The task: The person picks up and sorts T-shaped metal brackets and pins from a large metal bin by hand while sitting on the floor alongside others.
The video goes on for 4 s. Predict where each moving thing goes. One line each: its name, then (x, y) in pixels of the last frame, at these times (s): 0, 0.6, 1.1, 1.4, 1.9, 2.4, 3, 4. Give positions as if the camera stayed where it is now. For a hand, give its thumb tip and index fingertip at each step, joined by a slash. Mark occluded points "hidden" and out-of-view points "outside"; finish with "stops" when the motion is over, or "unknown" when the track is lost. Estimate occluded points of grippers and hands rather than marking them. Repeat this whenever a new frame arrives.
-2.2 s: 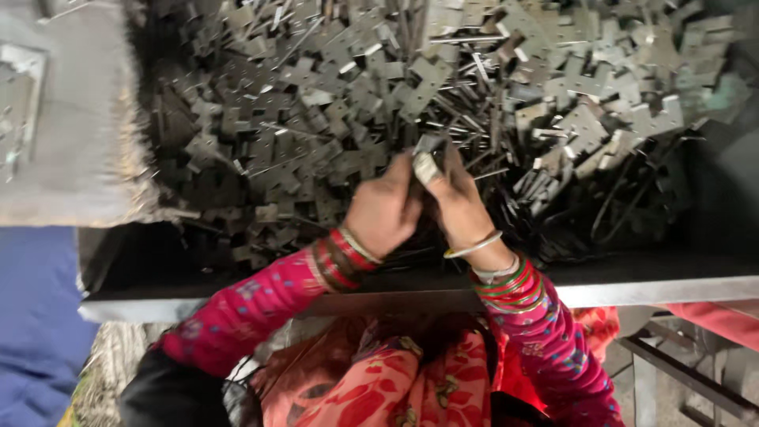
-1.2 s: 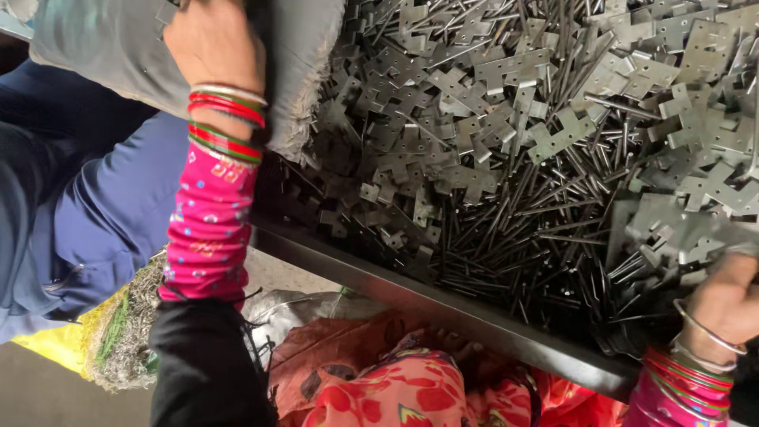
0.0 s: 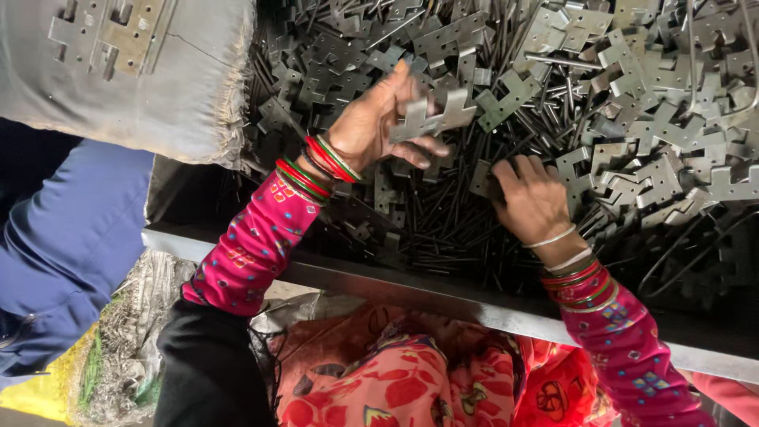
notched metal hinge bracket: (433, 115) (405, 85) (486, 152) (454, 128) (448, 138) (451, 138) (454, 137) (452, 146)
flat metal hinge leaf with pin: (486, 180) (620, 143) (496, 151) (578, 160) (640, 137) (626, 145) (697, 151) (554, 171)
left hand: (392, 76)/(434, 108) (398, 73)/(407, 66) (476, 196)/(484, 133) (441, 142)/(444, 112) (439, 150)/(445, 127) stops
right hand: (495, 197)/(497, 175) (597, 147)/(614, 137) (488, 164)/(487, 131) (549, 161)/(571, 150) (652, 152)/(634, 151) (605, 154)/(596, 144) (689, 140)/(685, 138) (534, 175)/(522, 156)

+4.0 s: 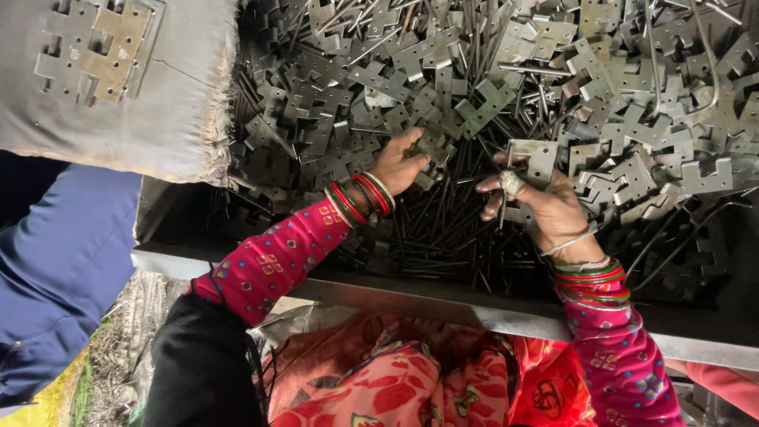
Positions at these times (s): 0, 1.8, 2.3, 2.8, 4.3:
notched metal hinge bracket: (434, 152) hidden (62, 62) (62, 62) hidden
notched metal hinge bracket: hidden hidden (415, 162) (439, 141) (18, 97)
left hand: (427, 158)/(432, 134) (123, 52)/(124, 46) (408, 167)/(408, 156) (444, 148)/(438, 133) (103, 79)/(99, 58)
right hand: (511, 177)/(499, 159) (491, 184)/(492, 173) (490, 181)/(494, 170) (515, 171)/(504, 156) (630, 164)/(637, 158)

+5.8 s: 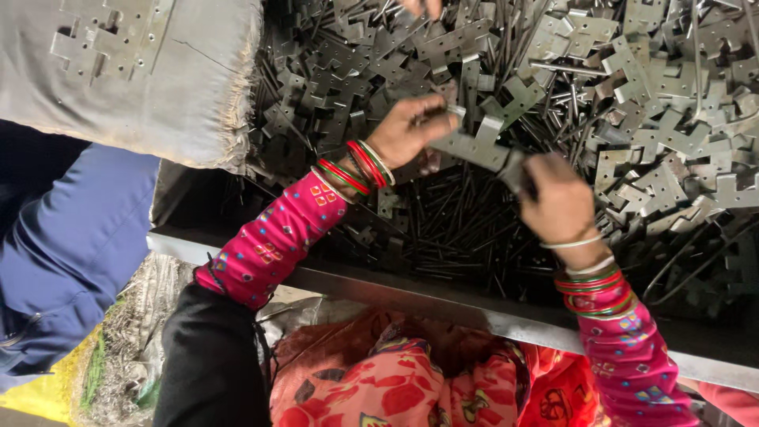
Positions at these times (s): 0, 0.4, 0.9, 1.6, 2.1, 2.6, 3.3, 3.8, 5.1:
notched metal hinge bracket: (474, 145) (437, 106) (488, 140) (420, 75) (177, 17) stops
notched metal hinge bracket: (426, 167) (426, 167) (426, 167) (426, 167) (426, 167) (438, 151) (441, 145) (450, 195) (458, 176)
flat metal hinge leaf with pin: (515, 172) (643, 180) (504, 160) hidden hidden hidden hidden hidden hidden
flat metal hinge leaf with pin: hidden hidden hidden hidden (632, 145) (750, 198) (562, 169) (583, 181) (591, 162)
left hand: (451, 124)/(458, 117) (440, 92)/(452, 81) (458, 172)/(461, 130) (374, 112)/(398, 79) (243, 16)/(224, 2) (441, 157)/(439, 149) (429, 111)/(440, 122) (433, 190)/(443, 177) (460, 187)/(455, 177)
right hand: (521, 186)/(528, 170) (651, 159)/(640, 151) (500, 185)/(499, 158) (636, 165)/(637, 155) (657, 150)/(646, 160) outside (560, 163)/(573, 164) (599, 152)/(591, 155) (573, 170)/(571, 147)

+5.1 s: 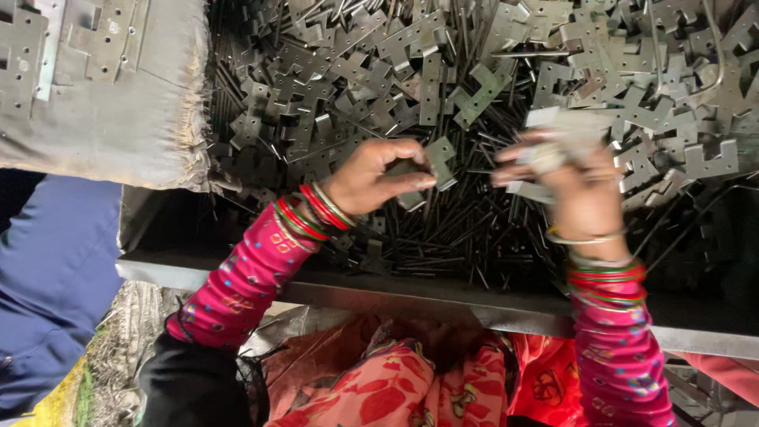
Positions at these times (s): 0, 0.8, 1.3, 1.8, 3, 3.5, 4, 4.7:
notched metal hinge bracket: (429, 172) (451, 167) (337, 60) (107, 59) (23, 52) hidden hidden hidden
notched metal hinge bracket: (478, 95) (478, 95) (478, 95) (478, 95) (491, 89) (454, 89) (412, 90) (437, 53)
flat metal hinge leaf with pin: (557, 148) (467, 155) hidden hidden hidden hidden hidden hidden
flat metal hinge leaf with pin: hidden hidden hidden hidden (557, 126) (718, 135) (490, 134) (551, 149)
left hand: (430, 184)/(424, 174) (455, 196)/(450, 143) (308, 85)/(302, 42) (15, 52)/outside (463, 131)/(482, 94) (470, 105)/(445, 98) (392, 51)/(387, 28) (422, 72)/(428, 44)
right hand: (540, 158)/(536, 134) (460, 169)/(451, 132) (519, 141)/(532, 129) (535, 149)/(569, 129) (547, 131)/(558, 118) outside/(735, 108) (493, 144)/(502, 129) (540, 124)/(530, 119)

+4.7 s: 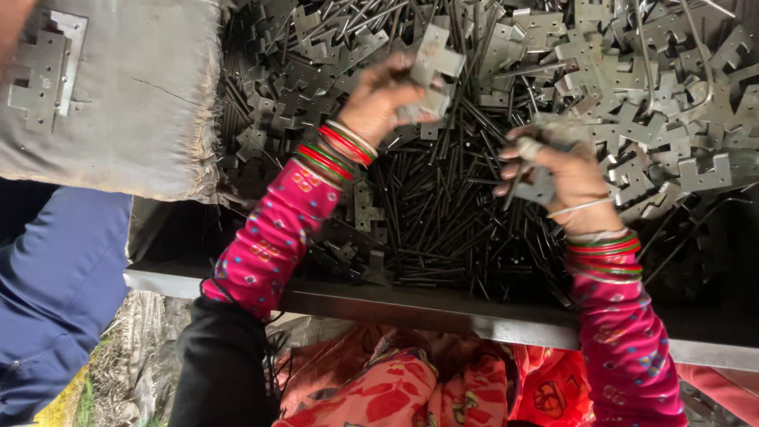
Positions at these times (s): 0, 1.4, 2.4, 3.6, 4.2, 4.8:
bent two-pronged wire rake: (677, 74) (677, 74) (677, 74) (677, 74) (632, 249) (559, 208)
notched metal hinge bracket: (432, 74) (453, 131) (86, 86) hidden hidden hidden
left hand: (418, 91)/(424, 65) (443, 137)/(449, 110) (260, 139)/(252, 115) (391, 215)/(397, 188) (386, 213)/(391, 188) (472, 225)/(475, 195)
right hand: (532, 140)/(523, 135) (432, 335)/(433, 293) (433, 336)/(431, 293) (480, 308)/(500, 274) (609, 258)/(614, 248) (589, 253)/(593, 246)

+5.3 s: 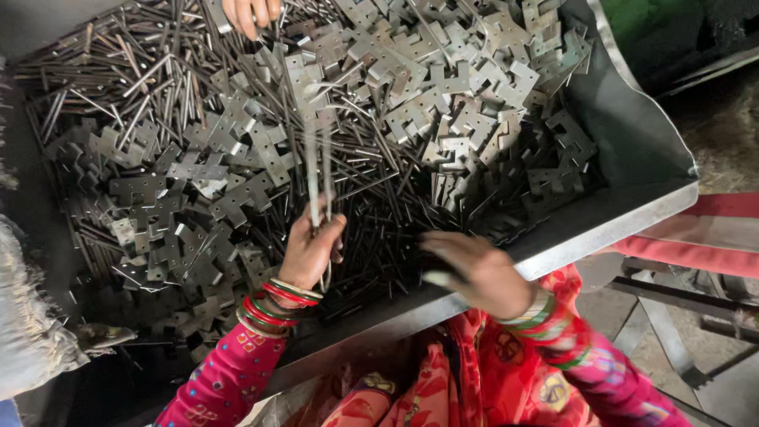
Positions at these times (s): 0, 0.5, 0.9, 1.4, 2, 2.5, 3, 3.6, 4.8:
bent two-pronged wire rake: (318, 190) (448, 107) (484, 106) (372, 204) (471, 203) (381, 262) (302, 248) (316, 247) (332, 267)
left hand: (339, 220)/(334, 198) (418, 132)/(422, 88) (452, 128)/(465, 103) (322, 239)/(339, 202) (438, 210)/(451, 182) (318, 293)/(349, 253) (247, 297)/(256, 256) (271, 301)/(263, 268) (296, 309)/(277, 283)
right hand: (429, 279)/(429, 242) (531, 207)/(542, 203) (526, 205)/(536, 205) (525, 210)/(538, 205) (528, 214)/(539, 209) (529, 210)/(539, 206) (499, 223)/(509, 185) (448, 264)/(436, 196) (462, 206)/(446, 188)

